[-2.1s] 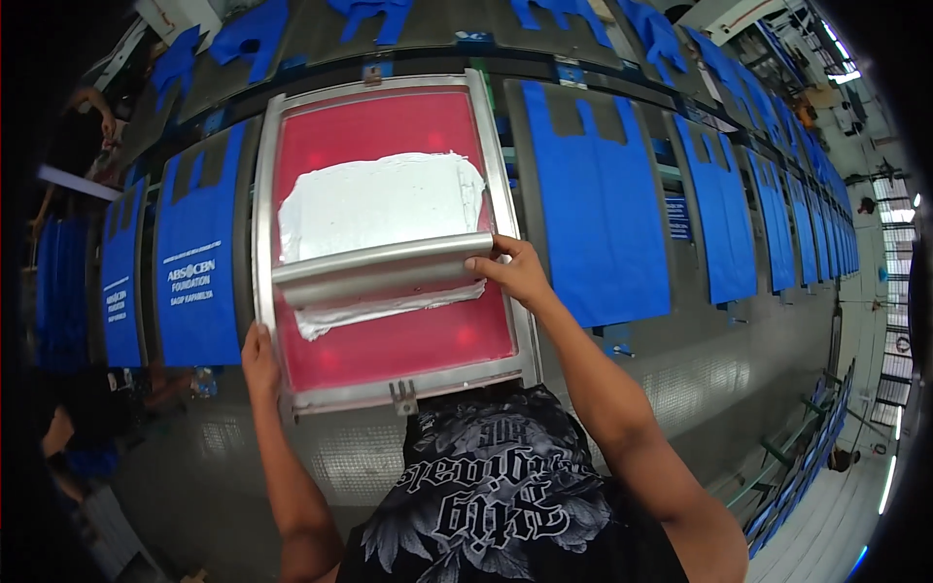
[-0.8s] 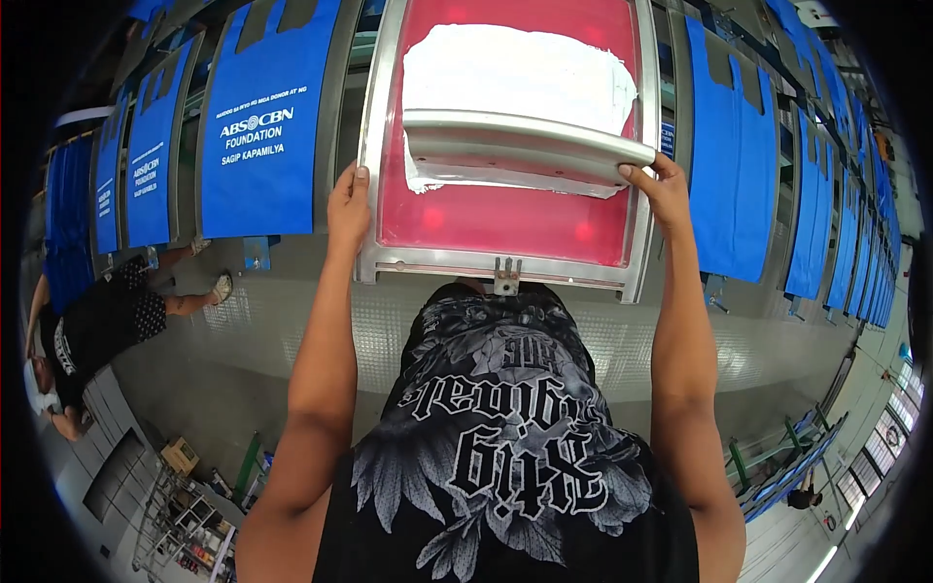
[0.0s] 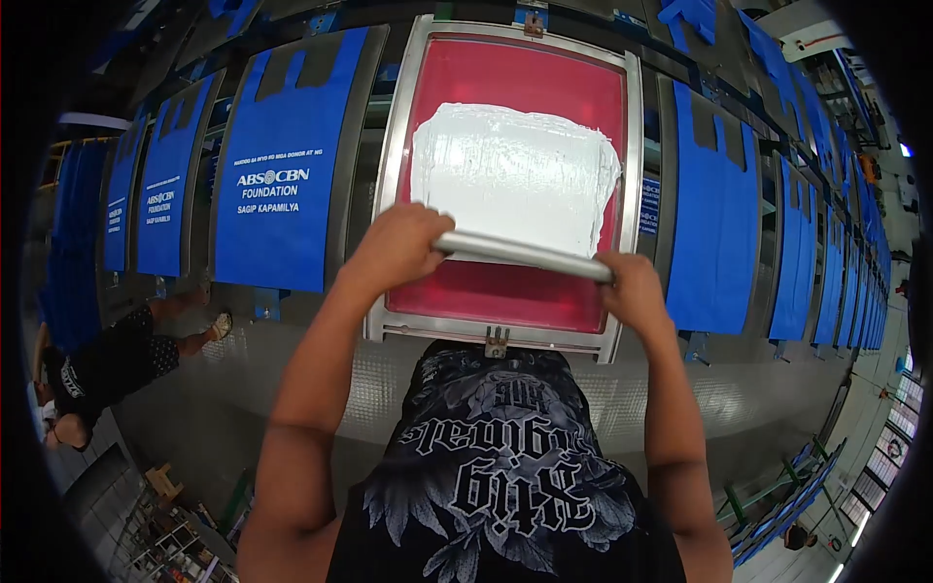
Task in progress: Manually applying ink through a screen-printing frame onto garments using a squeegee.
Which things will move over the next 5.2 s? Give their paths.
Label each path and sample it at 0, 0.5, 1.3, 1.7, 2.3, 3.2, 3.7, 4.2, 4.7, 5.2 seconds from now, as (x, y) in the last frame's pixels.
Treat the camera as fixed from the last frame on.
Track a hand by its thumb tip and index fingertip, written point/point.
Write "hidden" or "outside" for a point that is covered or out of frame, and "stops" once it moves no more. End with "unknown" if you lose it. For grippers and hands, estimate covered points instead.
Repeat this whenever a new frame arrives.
metal printing frame with red screen: (510, 182) (510, 182) (510, 182) (510, 182) (510, 182) (509, 184) (514, 177) (518, 188) (543, 189) (694, 230)
metal-handled squeegee: (518, 254) (513, 225) (525, 149) (518, 188) (523, 158) (511, 99) (513, 286) (520, 232) (557, 234) (708, 273)
left hand: (434, 244)/(438, 233) (426, 239)/(436, 212) (453, 155)/(453, 142) (440, 194)/(445, 171) (461, 157)/(453, 140) (503, 370)/(502, 384) (507, 355)/(498, 378) (472, 324)/(458, 327) (382, 254)/(384, 246) (619, 280)/(601, 265)
right hand: (610, 281)/(601, 259) (598, 254)/(591, 233) (610, 179)/(599, 161) (604, 216)/(590, 191) (606, 181)/(593, 164) (588, 120)/(565, 98) (569, 304)/(555, 281) (603, 262)/(612, 242) (641, 259)/(642, 239) (754, 295)/(754, 284)

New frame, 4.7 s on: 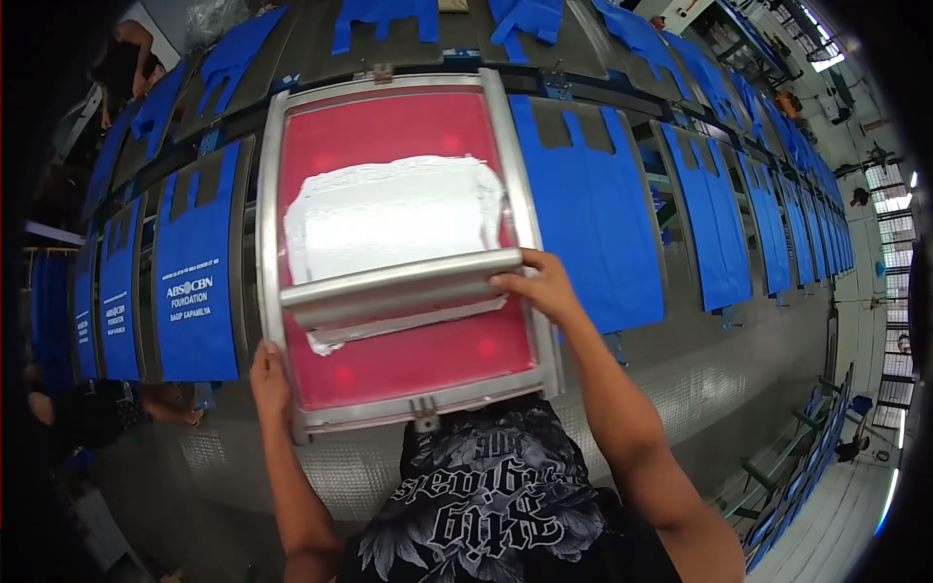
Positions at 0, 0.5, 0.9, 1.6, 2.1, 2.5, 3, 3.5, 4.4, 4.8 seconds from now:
metal printing frame with red screen: (398, 248) (585, 232) (577, 231) stops
metal-handled squeegee: (404, 287) (606, 270) (595, 257) (597, 264) (609, 236) (608, 275) (593, 222) (597, 243) (611, 303) (587, 182)
left hand: (270, 344)/(277, 336) (494, 311)/(478, 302) (498, 304)/(482, 300) (496, 300)/(474, 293) (555, 244)/(555, 228) (549, 305)/(552, 277) (545, 232)/(544, 216) (542, 261)/(545, 242) (550, 325)/(557, 305) (551, 195)/(536, 179)
right hand: (496, 283)/(498, 262) (669, 271)/(667, 260) (661, 256)/(657, 244) (658, 263)/(655, 251) (664, 245)/(654, 232) (664, 275)/(655, 263) (648, 227)/(637, 214) (651, 245)/(640, 233) (666, 300)/(651, 285) (637, 190)/(622, 177)

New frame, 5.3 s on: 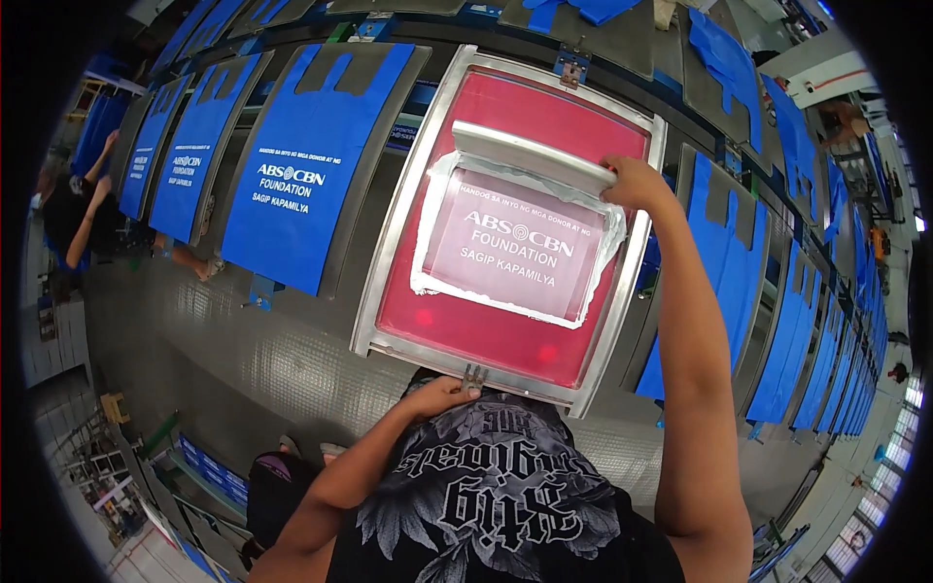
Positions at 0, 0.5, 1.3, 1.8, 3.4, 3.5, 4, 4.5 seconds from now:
metal printing frame with red screen: (518, 222) (521, 223) (534, 238) (578, 252) (687, 310) (687, 304) stops
metal-handled squeegee: (538, 159) (519, 230) (526, 271) (574, 292) (694, 329) (690, 330) (710, 352) (698, 359)
left hand: (477, 394)/(463, 407) (486, 401)/(474, 421) (452, 329)/(440, 329) (410, 276)/(399, 259) (606, 321)/(592, 305) (608, 320)/(592, 302) (674, 341)/(681, 328) (648, 358)/(663, 340)
right hand: (610, 197)/(601, 169) (588, 269)/(569, 237) (595, 314)/(604, 298) (654, 329)/(656, 311) (738, 358)/(737, 346) (735, 359)/(735, 345) (739, 375)/(738, 359) (731, 381)/(732, 366)

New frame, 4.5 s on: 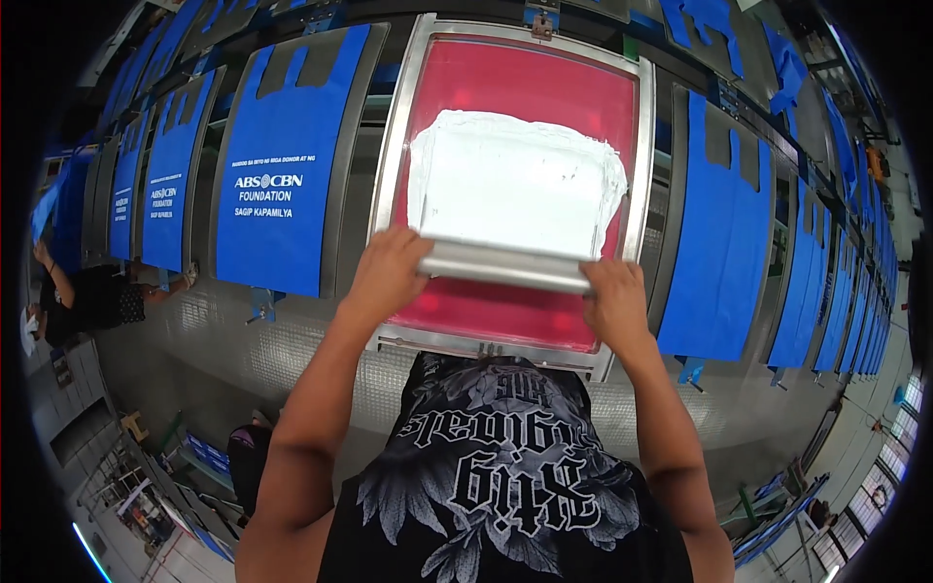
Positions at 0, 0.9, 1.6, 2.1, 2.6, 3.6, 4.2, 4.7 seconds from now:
metal printing frame with red screen: (513, 191) (513, 191) (513, 191) (513, 191) (514, 192) (496, 190) (544, 203) (702, 250)
metal-handled squeegee: (504, 265) (504, 281) (507, 252) (524, 109) (510, 107) (497, 269) (554, 247) (719, 292)
left hand: (417, 273)/(427, 246) (415, 287)/(424, 264) (426, 257)/(436, 237) (444, 231)/(423, 212) (497, 376)/(494, 392) (473, 360)/(459, 373) (380, 267)/(375, 250) (622, 300)/(604, 282)
right hand: (595, 295)/(586, 272) (601, 301)/(585, 278) (596, 276)/(581, 257) (623, 142)/(613, 116) (583, 129)/(565, 104) (579, 294)/(586, 266) (644, 279)/(645, 256) (764, 319)/(763, 305)

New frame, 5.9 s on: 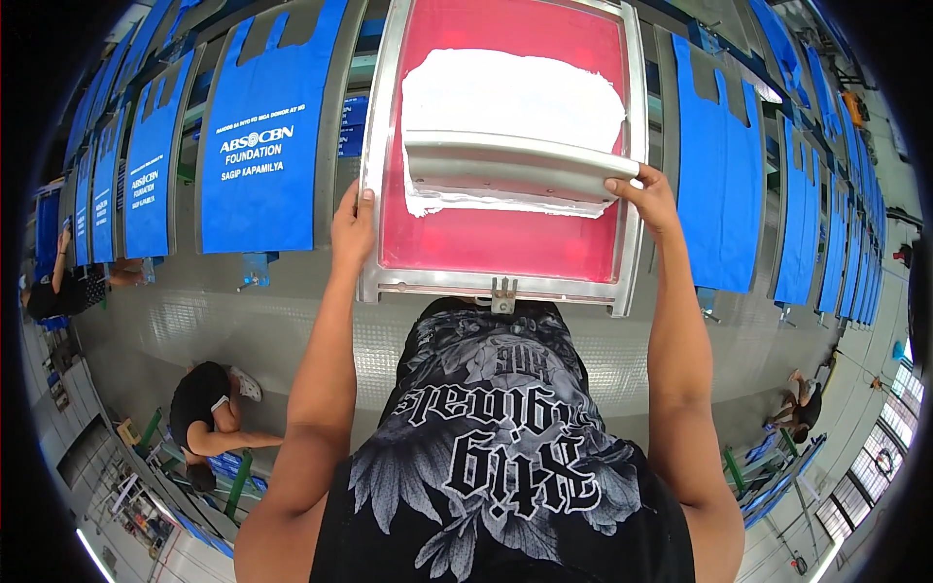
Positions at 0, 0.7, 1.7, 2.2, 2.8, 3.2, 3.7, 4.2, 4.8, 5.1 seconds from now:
metal-handled squeegee: (519, 162) (517, 102) (511, 214) (511, 204) (511, 226) (514, 72) (505, 58) (505, 116) (507, 194) (497, 165)
left hand: (368, 192)/(363, 182) (439, 116)/(444, 91) (419, 227)/(432, 201) (421, 208)/(430, 188) (424, 228)/(434, 207) (451, 77)/(438, 59) (507, 309)/(508, 329) (517, 313)/(504, 340) (489, 303)/(478, 330) (339, 197)/(331, 194)
right hand: (608, 185)/(609, 170) (608, 134)/(595, 113) (608, 233)/(591, 211) (608, 226)/(592, 204) (598, 239)/(582, 221) (607, 95)/(591, 80) (598, 76)/(578, 57) (588, 142)/(560, 115) (593, 219)/(597, 192) (583, 184)/(583, 172)

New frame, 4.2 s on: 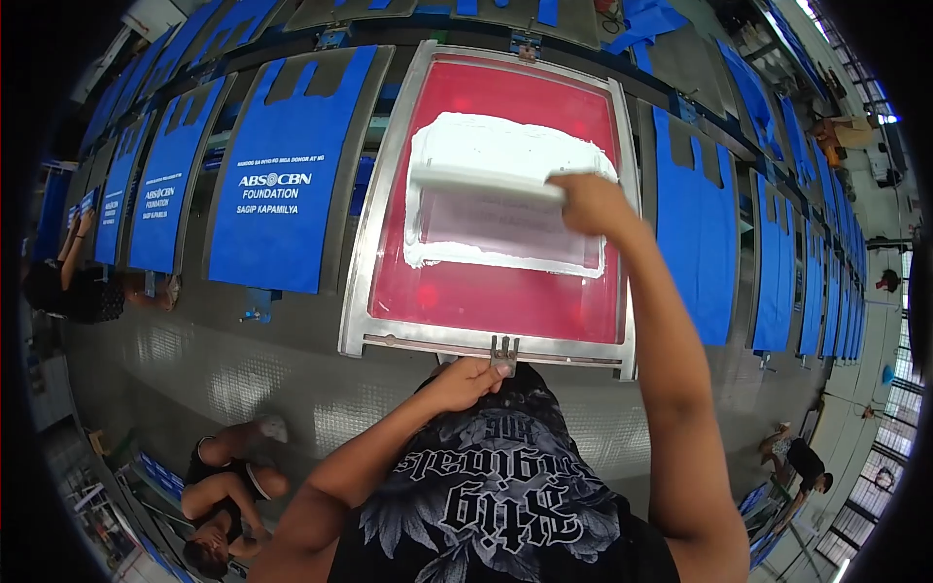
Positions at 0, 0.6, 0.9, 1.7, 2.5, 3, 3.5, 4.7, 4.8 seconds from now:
metal printing frame with red screen: (504, 194) (492, 203) (494, 202) (682, 255) (677, 250) stops
metal-handled squeegee: (503, 185) (501, 257) (494, 231) (695, 289) (690, 269) (688, 281) (714, 264) (691, 319) (690, 282)
left hand: (507, 367)/(493, 393) (479, 360)/(467, 386) (347, 247)/(338, 244) (602, 287)/(584, 275) (612, 273)/(595, 262) (611, 280)/(589, 266) (677, 258)/(684, 242) (648, 316)/(656, 303) (646, 285)/(654, 267)
right hand: (575, 210)/(552, 186) (578, 281)/(583, 257) (570, 250)/(570, 239) (741, 308)/(739, 297) (737, 287)/(734, 276) (734, 295)/(731, 286) (744, 287)/(741, 270) (726, 329)/(720, 314) (726, 301)/(721, 289)

